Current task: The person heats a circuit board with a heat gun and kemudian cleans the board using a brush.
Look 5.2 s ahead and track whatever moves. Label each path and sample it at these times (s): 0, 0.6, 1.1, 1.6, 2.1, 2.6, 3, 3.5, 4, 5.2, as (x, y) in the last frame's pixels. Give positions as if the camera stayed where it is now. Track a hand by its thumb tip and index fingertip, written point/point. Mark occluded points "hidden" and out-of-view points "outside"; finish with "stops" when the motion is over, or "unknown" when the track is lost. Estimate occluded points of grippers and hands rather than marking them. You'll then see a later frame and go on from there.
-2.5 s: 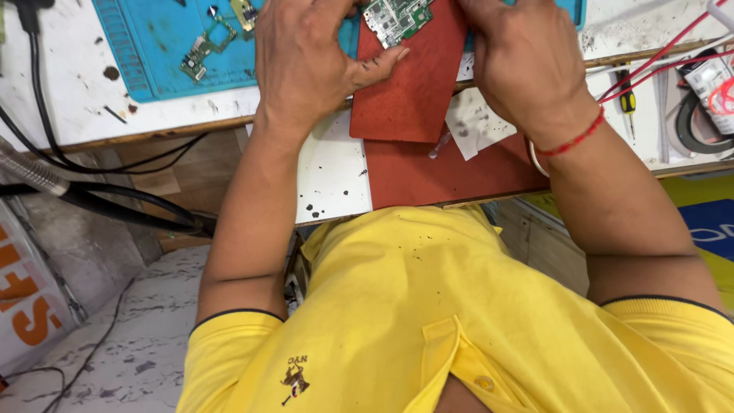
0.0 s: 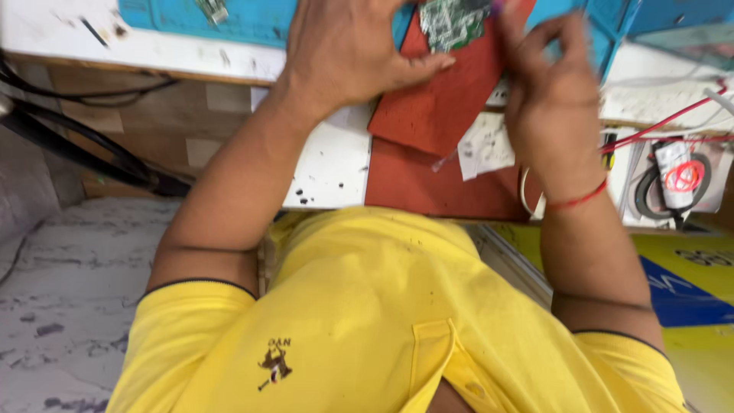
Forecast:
green and silver phone circuit board: (454, 21) (465, 5) (455, 3) (453, 5) (453, 5) (453, 13) (453, 7) outside (440, 2) outside
small purple-handled brush: (498, 9) (461, 35) (437, 43) (445, 52) (476, 35) (493, 1) (481, 19) (451, 20) (476, 50) outside
left hand: (437, 57)/outside (444, 57)/(432, 4) (436, 54)/outside (441, 60)/outside (433, 67)/(422, 4) (437, 59)/(423, 2) (436, 57)/(423, 2) (439, 45)/outside (425, 47)/outside (372, 47)/(377, 3)
right hand: (515, 87)/(484, 33) (515, 91)/(485, 26) (504, 68)/(472, 18) (501, 85)/(476, 29) (510, 78)/(484, 20) (520, 84)/(483, 21) (515, 66)/(489, 9) (499, 76)/(470, 22) (497, 98)/(481, 51) (449, 14)/outside

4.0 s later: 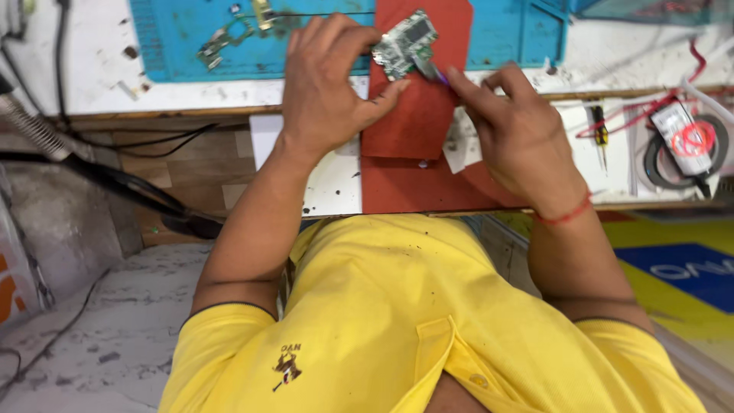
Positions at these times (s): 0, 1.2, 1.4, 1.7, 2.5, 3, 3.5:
green and silver phone circuit board: (405, 45) (395, 26) (405, 20) (401, 21) (403, 39) (409, 27) (398, 40)
small purple-handled brush: (443, 78) (362, 49) (367, 35) (368, 45) (370, 70) (365, 32) (351, 41)
left hand: (400, 82)/(376, 37) (351, 89)/(350, 54) (348, 77)/(353, 39) (350, 85)/(357, 42) (351, 83)/(359, 52) (347, 91)/(361, 54) (333, 96)/(352, 59)
right hand: (470, 116)/(447, 79) (412, 54)/outside (418, 46)/outside (433, 40)/outside (443, 46)/(432, 9) (445, 41)/(431, 8) (435, 43)/(426, 10)

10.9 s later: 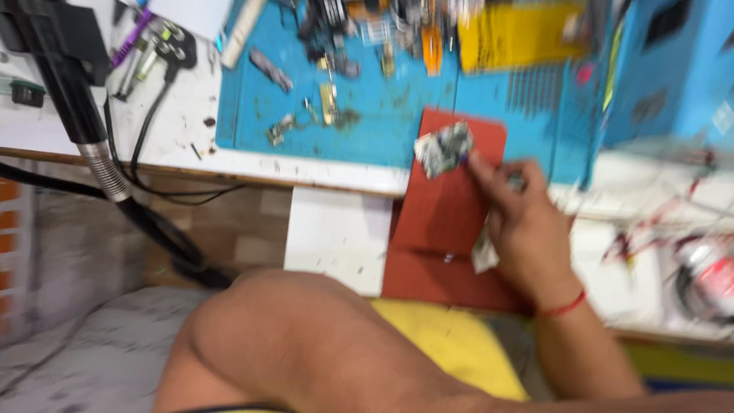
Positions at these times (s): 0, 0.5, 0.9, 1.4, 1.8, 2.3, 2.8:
green and silver phone circuit board: (443, 149) (443, 149) (438, 138) (441, 141) (449, 132) (446, 128) (441, 130)
small purple-handled brush: (467, 157) (481, 139) (440, 154) (468, 144) (444, 156) (470, 130) (457, 142)
left hand: (568, 355)/(571, 265) (468, 202)/(451, 132) (431, 175)/(413, 133) (433, 175)/(411, 141) (437, 164)/(418, 130) stops
right hand: (498, 200)/(471, 155) (495, 182)/(481, 140) (477, 181)/(455, 139) (489, 191)/(463, 148) (489, 181)/(466, 138) (493, 193)/(464, 144) (487, 182)/(458, 141)

